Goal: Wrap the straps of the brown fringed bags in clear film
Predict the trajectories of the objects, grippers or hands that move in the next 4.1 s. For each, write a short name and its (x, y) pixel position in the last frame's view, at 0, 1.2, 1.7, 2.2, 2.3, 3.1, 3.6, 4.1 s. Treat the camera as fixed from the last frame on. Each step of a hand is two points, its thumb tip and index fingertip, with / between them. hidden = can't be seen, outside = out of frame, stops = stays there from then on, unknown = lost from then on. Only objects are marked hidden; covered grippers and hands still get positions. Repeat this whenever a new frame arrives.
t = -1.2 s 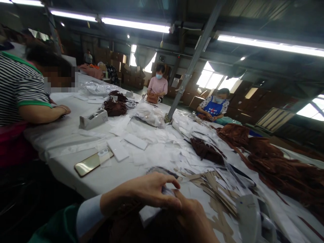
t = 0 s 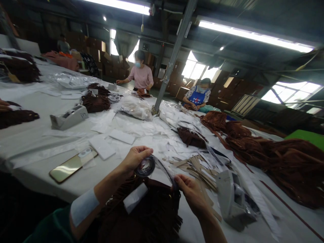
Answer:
long film-wrapped strap: (147, 166) (155, 181) (160, 182) (162, 187) (162, 189) (165, 186) stops
left hand: (155, 149)/(151, 154) (167, 168)/(162, 168) (163, 163)/(163, 167) (166, 186)/(162, 189) (167, 190)/(162, 192) (163, 183)/(161, 189) (163, 185)/(163, 191) (162, 185)/(161, 189)
right hand: (175, 175)/(172, 185) (170, 168)/(163, 165) (164, 176)/(165, 177) (167, 186)/(165, 187) (168, 188)/(165, 190) (181, 172)/(179, 168) (188, 165)/(188, 159) (183, 160)/(183, 164)

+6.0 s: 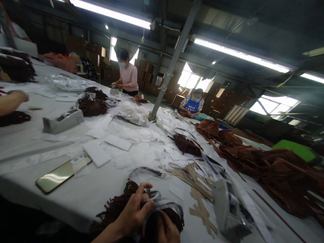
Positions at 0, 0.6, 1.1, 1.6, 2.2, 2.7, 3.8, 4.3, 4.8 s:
long film-wrapped strap: (158, 202) (161, 205) (159, 206) (156, 212) (153, 208) (158, 214) hidden hidden (161, 214)
brown and white paper strip: (149, 194) (152, 189) (156, 204) (156, 201) (155, 196) (162, 206) (163, 195) (167, 202) (164, 212)
left hand: (155, 200)/(153, 187) (158, 200)/(162, 198) (156, 199)/(160, 198) (160, 211)/(163, 217) (160, 205)/(160, 209) (163, 219)/(162, 222) (160, 203)/(158, 211) (166, 221)/(169, 219) unknown
right hand: (158, 212)/(155, 209) (157, 210)/(151, 219) unknown

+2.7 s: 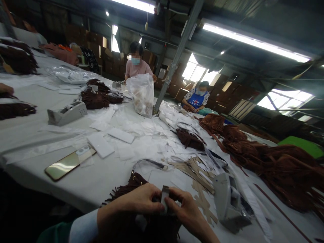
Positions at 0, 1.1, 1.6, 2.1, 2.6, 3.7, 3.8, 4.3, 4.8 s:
long film-wrapped strap: (162, 204) hidden hidden (165, 204) (162, 202) (162, 196) (163, 201) stops
brown and white paper strip: (165, 197) (167, 186) (171, 193) (168, 202) (169, 200) (166, 195) (164, 194) (160, 191) (159, 191)
left hand: (166, 208)/(165, 211) (163, 193)/(162, 201) (169, 211)/(172, 209) unknown

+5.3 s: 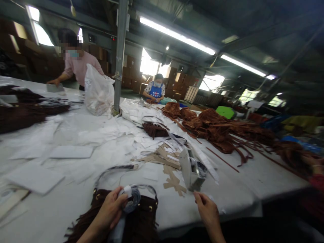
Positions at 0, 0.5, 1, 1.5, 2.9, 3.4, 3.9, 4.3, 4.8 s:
long film-wrapped strap: (131, 198) (127, 201) (125, 201) (127, 201) (128, 201) (130, 204) (134, 209) (134, 209) (135, 206)
brown and white paper strip: (127, 192) (129, 195) (129, 196) (126, 197) (128, 197) (131, 199) (130, 202) (130, 201) (130, 199)
left hand: (131, 194)/(128, 197) (132, 197)/(132, 198) (131, 200)/(131, 199) (127, 192)/(128, 201) (128, 191)/(127, 199) (136, 200)/(133, 202) (133, 202)/(131, 205) stops
right hand: (194, 194)/(192, 196) (132, 198)/(130, 209) (131, 196)/(136, 211) (128, 199)/(134, 217) (133, 194)/(127, 189) (134, 202)/(131, 194) (203, 170)/(201, 176) (198, 171)/(198, 175) (201, 185)/(200, 190)

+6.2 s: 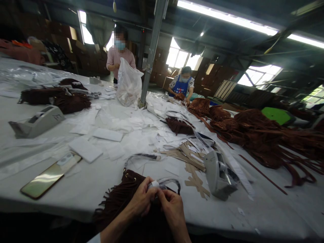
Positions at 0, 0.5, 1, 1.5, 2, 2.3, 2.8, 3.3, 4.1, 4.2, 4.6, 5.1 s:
brown fringed bag: (132, 202) (132, 202) (132, 202) (132, 202) (132, 202) (132, 202) (135, 192) (135, 210) (140, 207) stops
long film-wrapped strap: (156, 189) (156, 188) (158, 186) (152, 183) (160, 183) (177, 169) (184, 172) stops
short film-wrapped strap: (141, 156) (141, 156) (141, 156) (141, 156) (141, 156) (142, 156) (148, 158) (155, 172) (174, 175) (176, 175) (167, 173) (165, 170)
brown and white paper strip: (155, 184) (154, 182) (155, 183) (152, 180) (160, 178) (177, 166) (184, 168) stops
left hand: (158, 186)/(155, 187) (154, 178)/(152, 184) (156, 181)/(155, 184) (155, 178)/(156, 177) (156, 180)/(152, 171) (133, 159)/(132, 157) (137, 152)/(136, 162) (149, 191)/(153, 193) (130, 175)/(127, 183) (131, 175)/(127, 186) (131, 176)/(129, 185) (131, 181)/(134, 183)
right hand: (157, 186)/(155, 197) (157, 188)/(159, 198) (159, 184)/(160, 174) (158, 182)/(152, 174) (172, 178)/(166, 167) (179, 169)/(183, 161) (153, 187)/(152, 180) (160, 170)/(154, 174) (161, 173)/(166, 170) (160, 173)/(163, 171) (160, 172)/(166, 169) (170, 161)/(170, 158)

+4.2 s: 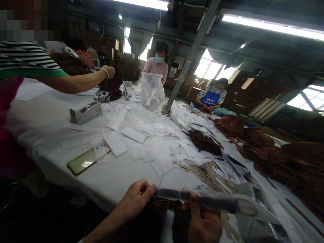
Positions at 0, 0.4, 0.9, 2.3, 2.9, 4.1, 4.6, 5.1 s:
short film-wrapped strap: (202, 200) (191, 194) (189, 189) (195, 191) (181, 175) (175, 184) (177, 182) (178, 190)
left hand: (156, 184)/(150, 193) (155, 185)/(152, 193) (152, 189)/(154, 191) (190, 198)/(180, 204) (186, 183)/(178, 192) (174, 184)/(167, 188) (175, 183)/(170, 189) (176, 191)/(179, 194)
right hand: (191, 193)/(191, 191) (190, 192)/(194, 190) (203, 183)/(200, 179) (212, 196)/(204, 182) (190, 183)/(190, 173) (184, 193)/(179, 195) (180, 182)/(175, 185) (181, 189)/(179, 188)

